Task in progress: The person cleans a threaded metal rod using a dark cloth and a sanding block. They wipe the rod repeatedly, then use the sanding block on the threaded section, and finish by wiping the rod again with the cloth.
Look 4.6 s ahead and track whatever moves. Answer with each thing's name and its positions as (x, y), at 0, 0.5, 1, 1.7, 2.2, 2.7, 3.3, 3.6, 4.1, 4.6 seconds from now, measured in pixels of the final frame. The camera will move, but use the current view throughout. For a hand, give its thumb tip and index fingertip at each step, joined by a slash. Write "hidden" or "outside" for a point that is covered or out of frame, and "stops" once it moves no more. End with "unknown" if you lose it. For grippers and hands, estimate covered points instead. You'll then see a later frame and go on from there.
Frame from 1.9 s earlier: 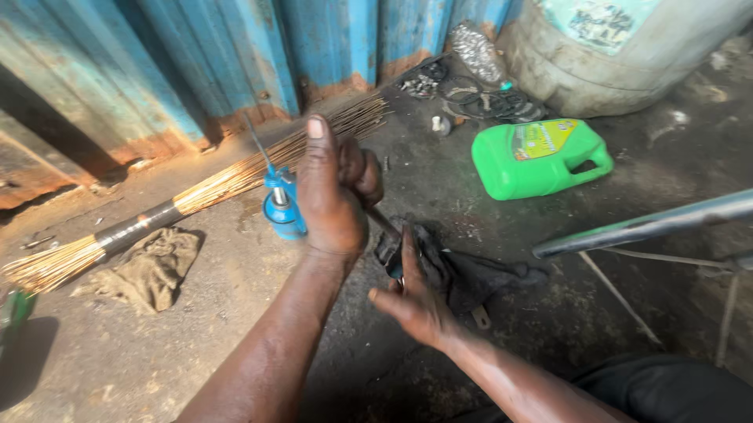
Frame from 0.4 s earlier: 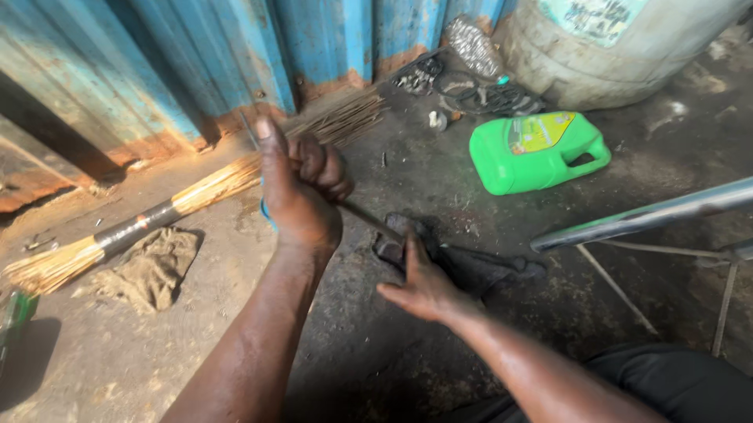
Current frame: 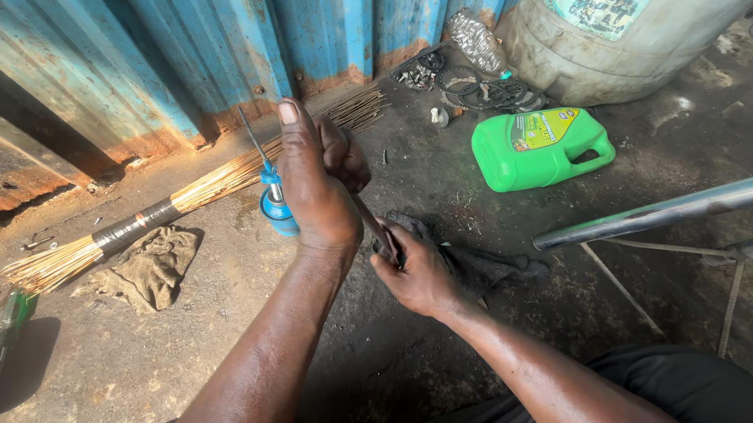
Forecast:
threaded metal rod: (359, 206) (369, 197) (360, 205) (375, 215) (359, 209) (382, 206) (377, 208) (373, 210) (368, 212) (364, 209)
left hand: (275, 110)/(324, 165) (338, 101)/(354, 157) (309, 101)/(335, 160) (306, 126)/(341, 179) (254, 105)/(314, 161) (325, 120)/(356, 176) (293, 121)/(337, 181) (290, 121)/(327, 180) (268, 129)/(323, 181) (263, 128)/(318, 173)
right hand: (368, 263)/(377, 213) (383, 251)/(380, 242) (384, 264)/(388, 249) (348, 310)/(404, 216) (372, 303)/(410, 222) (377, 266)/(418, 196) (368, 282)/(406, 194) (374, 289)/(401, 201) (378, 287)/(413, 201) (392, 286)/(429, 213)

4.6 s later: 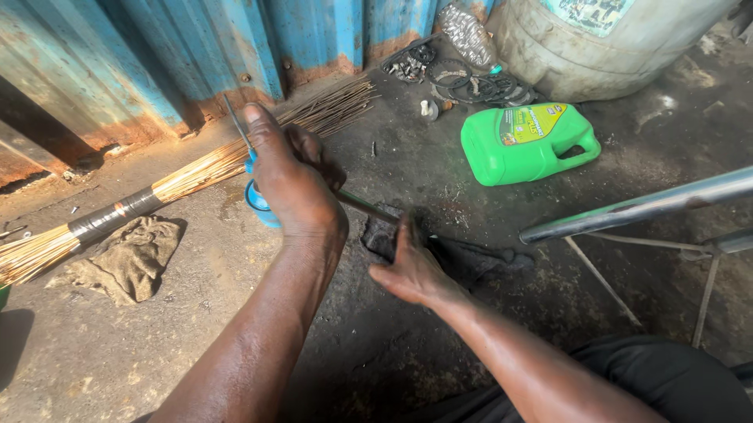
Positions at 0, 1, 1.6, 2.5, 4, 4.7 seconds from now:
threaded metal rod: (347, 199) (345, 199) (329, 203) (344, 198) (348, 197) (350, 192)
left hand: (241, 113)/(300, 161) (241, 117)/(298, 152) (216, 124)/(272, 161) (242, 120)/(298, 149) (254, 132)/(311, 159) (259, 126)/(326, 151)
right hand: (378, 277)/(416, 205) (378, 274)/(415, 203) (368, 279)/(400, 190) (343, 275)/(383, 187) (335, 289)/(378, 184) (340, 270)/(390, 182)

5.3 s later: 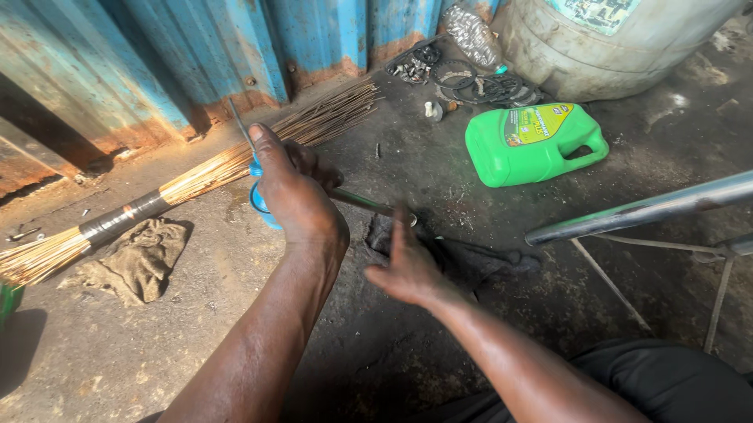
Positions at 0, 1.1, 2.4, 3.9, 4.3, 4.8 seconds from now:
threaded metal rod: (345, 196) (338, 207) (320, 187) hidden (344, 194) (325, 195)
dark cloth: (461, 258) (461, 258) (506, 228) (395, 261) (438, 259) (456, 287)
left hand: (250, 130)/(292, 162) (225, 145)/(268, 171) (124, 98)/(203, 162) (257, 117)/(315, 185) (142, 113)/(228, 163) (18, 75)/(135, 143)
right hand: (347, 270)/(382, 186) (374, 276)/(416, 212) (509, 200)/(508, 198) (403, 236)/(413, 221) (435, 233)/(430, 205) (459, 249)/(444, 234)

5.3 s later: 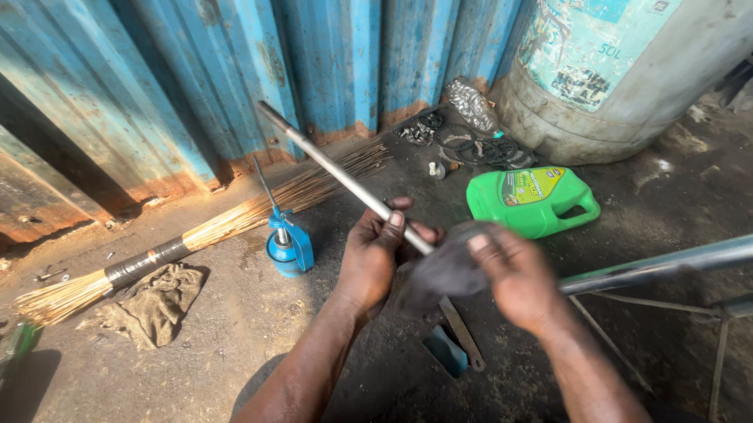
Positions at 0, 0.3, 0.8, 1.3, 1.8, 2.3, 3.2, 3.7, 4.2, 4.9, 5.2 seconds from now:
threaded metal rod: (359, 192) (358, 219) (387, 265) (370, 273) (365, 318) (365, 335) (368, 329) stops
dark cloth: (445, 270) (491, 290) (499, 283) (425, 285) (372, 286) stops
small teal-backed sanding pad: (445, 351) (445, 351) (463, 324) (450, 281) (458, 258) (414, 279) (394, 277) (397, 281) (366, 303) (393, 285) (397, 276)
left hand: (397, 211)/(411, 201) (355, 228)/(376, 219) (375, 274)/(403, 270) (372, 279)/(386, 283) (367, 322)/(374, 341) (369, 331)/(369, 357) (365, 329)/(368, 352) (368, 339)/(369, 358) (371, 332)/(372, 343) (365, 338)/(367, 355) (354, 358)/(352, 357)
right hand: (477, 240)/(463, 235) (518, 261)/(545, 221) (455, 338)/(453, 318) (445, 291)/(450, 275) (455, 272)/(453, 262) (421, 299)/(412, 284) (404, 302)/(396, 286) (399, 302)/(391, 288) (382, 326)/(369, 301) (404, 311)/(397, 295) (404, 302)/(399, 290)

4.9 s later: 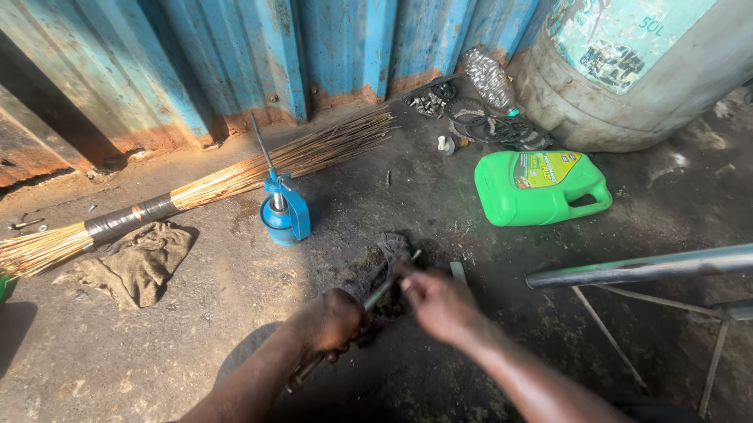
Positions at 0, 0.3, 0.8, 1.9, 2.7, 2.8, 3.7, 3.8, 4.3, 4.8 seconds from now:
small teal-backed sanding pad: (401, 268) (408, 259) (399, 271) (395, 270) (377, 295) (406, 262) (407, 257) (376, 289) (405, 265) (404, 267)
left hand: (361, 317)/(362, 334) (347, 336)/(345, 334) (348, 332)/(344, 320) (364, 316)/(364, 335) (372, 315)/(371, 329) (364, 314)/(372, 330) (364, 316)/(364, 332) (371, 313)/(364, 332) (364, 312)/(371, 329) (365, 312)/(374, 328)
right hand: (403, 293)/(396, 275) (404, 283)/(399, 270) (402, 296)/(394, 271) (398, 297)/(390, 266) (385, 314)/(375, 280) (403, 287)/(396, 258) (407, 284)/(400, 268) (391, 304)/(380, 272) (401, 286)/(394, 257) (406, 293)/(399, 264)

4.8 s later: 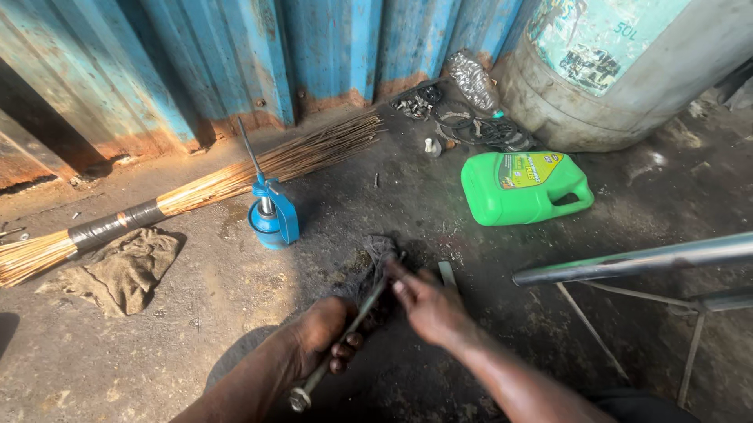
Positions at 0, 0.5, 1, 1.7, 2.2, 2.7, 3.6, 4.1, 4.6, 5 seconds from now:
small teal-backed sanding pad: (392, 268) (372, 289) (379, 275) (367, 292) (364, 286) (383, 264) (374, 284) (383, 266) (382, 276) (361, 295)
left hand: (355, 314)/(364, 329) (358, 314)/(366, 335) (351, 312)/(365, 329) (363, 314)/(347, 324) (366, 329)/(355, 330) (365, 340)/(354, 340) (365, 348)/(347, 357) (351, 330)/(347, 350) (348, 350)/(342, 356) (337, 350)/(340, 347)
right hand: (395, 294)/(388, 265) (383, 308)/(372, 278) (383, 286)/(374, 269) (375, 308)/(371, 297) (379, 301)/(364, 272) (389, 287)/(379, 273) (384, 284)/(371, 255) (390, 294)/(387, 281) (392, 304)/(384, 293) (375, 305)/(363, 280)

